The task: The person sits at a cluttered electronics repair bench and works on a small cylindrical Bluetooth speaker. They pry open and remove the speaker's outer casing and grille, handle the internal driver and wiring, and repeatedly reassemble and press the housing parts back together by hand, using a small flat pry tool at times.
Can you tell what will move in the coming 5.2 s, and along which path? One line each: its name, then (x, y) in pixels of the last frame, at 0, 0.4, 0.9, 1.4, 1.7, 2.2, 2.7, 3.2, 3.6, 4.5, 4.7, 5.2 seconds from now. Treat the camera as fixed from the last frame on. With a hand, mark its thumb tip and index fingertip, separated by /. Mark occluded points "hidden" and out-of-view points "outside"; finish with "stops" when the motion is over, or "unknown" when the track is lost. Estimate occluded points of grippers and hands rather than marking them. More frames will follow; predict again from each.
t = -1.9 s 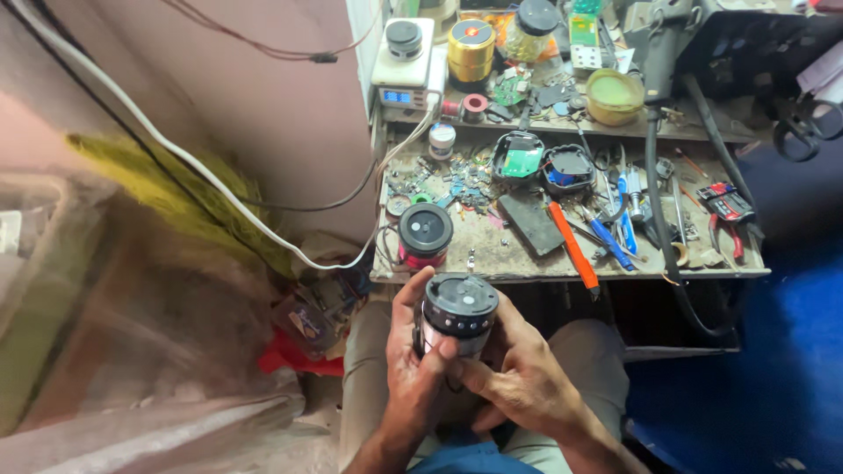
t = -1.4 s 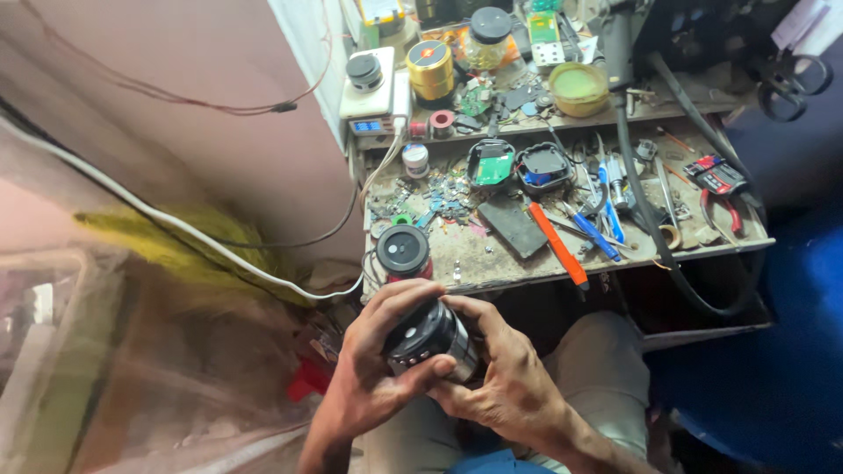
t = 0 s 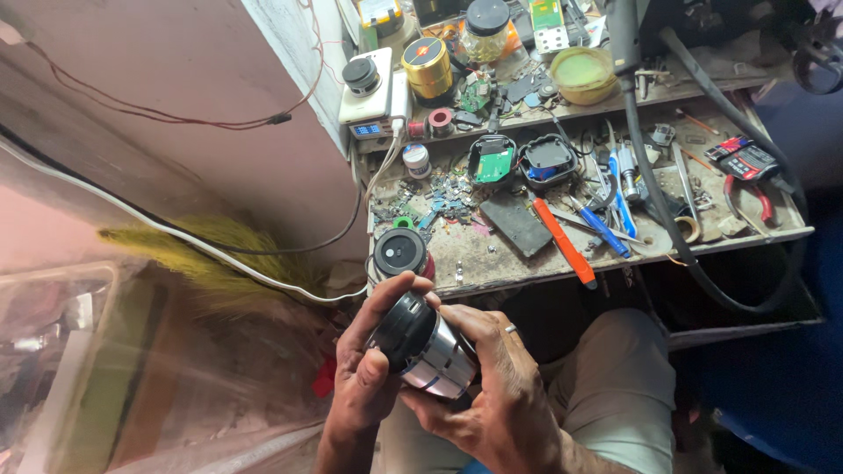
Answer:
silver cylindrical speaker with black base: (424, 346) (437, 360) (419, 358) (432, 355) (436, 356) (478, 399) (493, 405) (494, 360) (492, 342) (496, 379) stops
left hand: (371, 364)/(408, 278) (406, 393)/(406, 283) (382, 394)/(377, 261) (449, 410)/(400, 270) (465, 403)/(409, 277) (489, 420)/(440, 345) (491, 421)/(452, 355) (497, 373)/(466, 314) (492, 347)/(469, 308) (514, 396)/(464, 330) (517, 395)/(459, 326) (514, 387)/(450, 322)
right hand: (406, 393)/(443, 304) (418, 399)/(465, 326) (398, 398)/(458, 326) (436, 417)/(479, 314) (450, 412)/(480, 306) (497, 444)/(488, 366) (510, 458)/(504, 380) (510, 411)/(505, 339) (512, 385)/(504, 327) (533, 412)/(508, 361) (536, 406)/(509, 361) (540, 399)/(503, 361)

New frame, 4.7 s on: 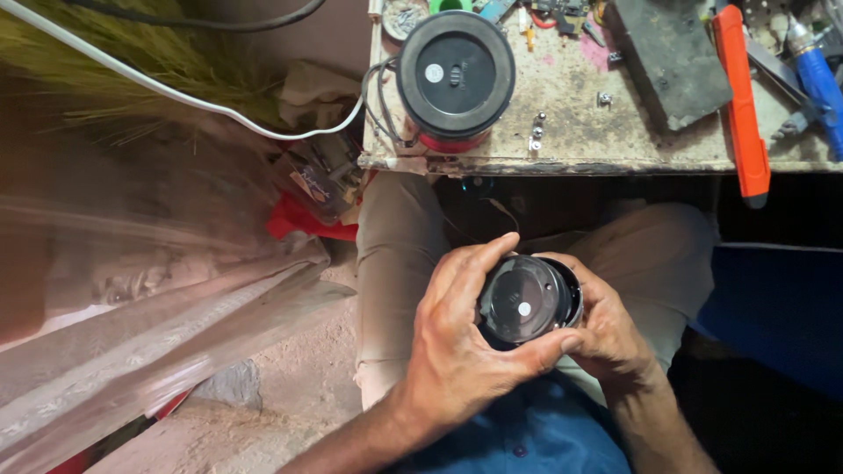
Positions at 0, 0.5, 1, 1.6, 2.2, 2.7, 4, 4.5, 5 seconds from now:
silver cylindrical speaker with black base: (529, 302) (526, 299) (521, 297) (516, 305) (522, 318) (511, 314) (513, 307) (506, 302) (505, 308)
left hand: (570, 342)/(508, 237) (568, 332)/(499, 233) (561, 329)/(485, 223) (551, 345)/(485, 234) (557, 360)/(497, 248) (541, 356)/(499, 248) (559, 346)/(488, 233) (526, 359)/(463, 230) (518, 366)/(462, 237)
right hand: (572, 340)/(531, 263) (579, 333)/(522, 260) (572, 335)/(509, 256) (555, 343)/(519, 261) (561, 344)/(520, 257) (521, 346)/(514, 260) (557, 339)/(506, 259) (526, 352)/(511, 256) (526, 361)/(505, 260)

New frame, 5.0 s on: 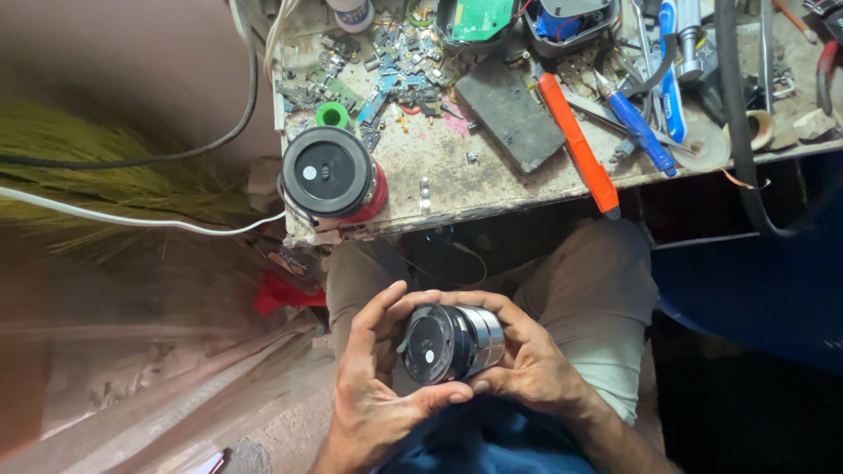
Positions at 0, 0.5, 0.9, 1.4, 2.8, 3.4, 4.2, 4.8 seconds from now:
silver cylindrical speaker with black base: (453, 344) (455, 349) (456, 350) (463, 346) (463, 346) (471, 332) (472, 314) (452, 330)
left hand: (468, 398)/(401, 285) (485, 390)/(429, 300) (485, 397)/(432, 299) (471, 394)/(431, 296) (440, 379)/(432, 302) (473, 385)/(443, 272) (465, 357)/(448, 268) (433, 353)/(438, 289)
right hand: (480, 391)/(454, 298) (479, 387)/(453, 298) (486, 389)/(464, 302) (470, 389)/(461, 297) (464, 395)/(463, 304) (477, 355)/(462, 298) (457, 344)/(449, 285) (453, 365)/(460, 285)

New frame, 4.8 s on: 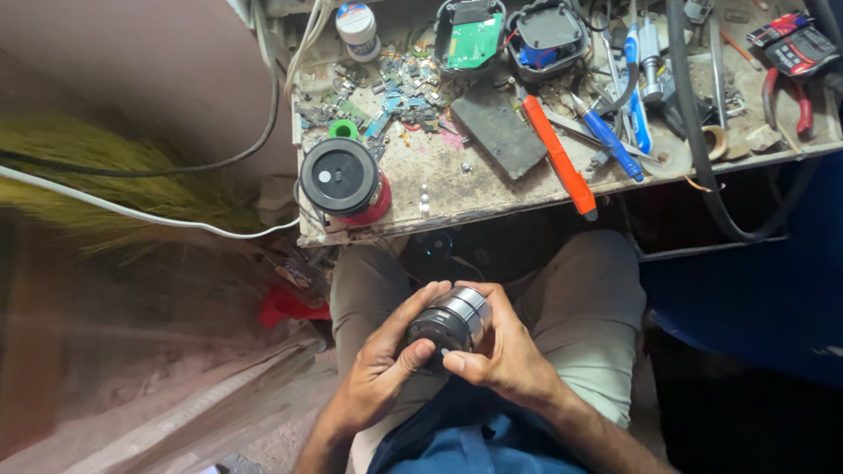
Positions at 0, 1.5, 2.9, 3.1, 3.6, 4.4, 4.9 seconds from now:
silver cylindrical speaker with black base: (448, 328) (462, 347) (470, 372) (471, 376) (460, 379) (453, 372) (441, 345)
left hand: (430, 346)/(435, 289) (474, 411)/(433, 299) (485, 425)/(435, 322) (488, 429)/(432, 326) (455, 433)/(440, 326) (455, 422)/(432, 324) (430, 404)/(429, 301)
right hand: (449, 360)/(457, 288) (487, 409)/(478, 295) (503, 425)/(481, 310) (503, 432)/(484, 312) (480, 427)/(472, 316) (470, 422)/(454, 320) (466, 404)/(446, 295)

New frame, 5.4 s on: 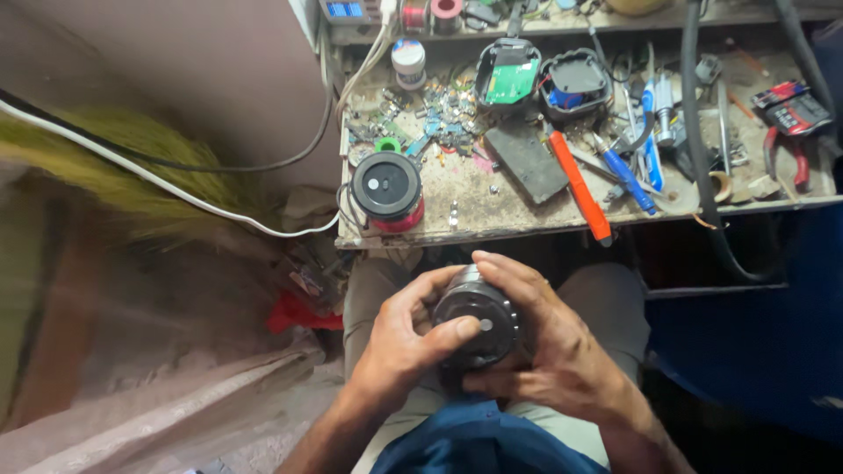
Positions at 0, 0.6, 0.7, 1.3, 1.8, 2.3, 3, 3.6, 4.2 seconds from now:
silver cylindrical speaker with black base: (474, 320) (326, 290) (322, 297) (357, 211) (406, 192) (411, 193) (403, 187) (395, 189) (394, 194)
red cylindrical speaker with black base: (389, 191) (389, 191) (389, 189) (687, 71) (657, 114) (652, 115) stops
left hand: (471, 328)/(469, 275) (302, 303)/(327, 246) (298, 313)/(322, 255) (342, 209)/(365, 197) (395, 176)/(403, 182) (404, 182)/(402, 191) (413, 227)/(409, 133) (409, 232)/(395, 130) (407, 235)/(386, 134)
right hand: (472, 389)/(481, 269) (390, 244)/(413, 139) (373, 223)/(391, 126) (634, 104)/(742, 23) (607, 144)/(701, 85) (597, 152)/(711, 70) (434, 233)/(458, 152) (467, 217)/(472, 182) (607, 178)/(615, 164)

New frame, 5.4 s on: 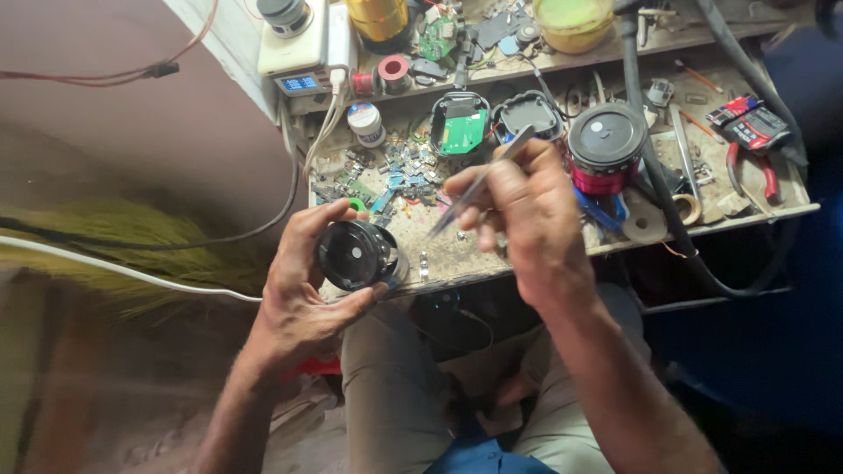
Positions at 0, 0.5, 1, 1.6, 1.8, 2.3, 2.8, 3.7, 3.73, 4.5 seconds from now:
silver cylindrical speaker with black base: (360, 255) (361, 257) (361, 257) (361, 260) (363, 257) (336, 262) stops
flat metal tweezers: (479, 183) (415, 218) (423, 204) (432, 189) (455, 180) (477, 201) (488, 264) (472, 234) (470, 236) (463, 259)
small dark scrap piece: hidden hidden hidden (377, 227) (391, 219) (403, 218) (375, 214) (410, 248) (408, 251) (415, 261)
left hand: (380, 292)/(343, 204) (379, 295)/(337, 202) (380, 295)/(339, 202) (375, 298)/(338, 207) (377, 295)/(340, 205) (403, 253)/(362, 195) (358, 215)/(361, 183) (401, 275)/(387, 231) (403, 275)/(387, 234) (405, 278)/(406, 283)
right hand: (499, 167)/(497, 160) (415, 217)/(423, 204) (422, 191)/(428, 184) (437, 178)/(448, 167) (462, 165)/(477, 157) (492, 200)/(514, 192) (488, 195)/(478, 187) (433, 249)/(421, 232) (434, 251)/(421, 234) (433, 273)/(418, 260)

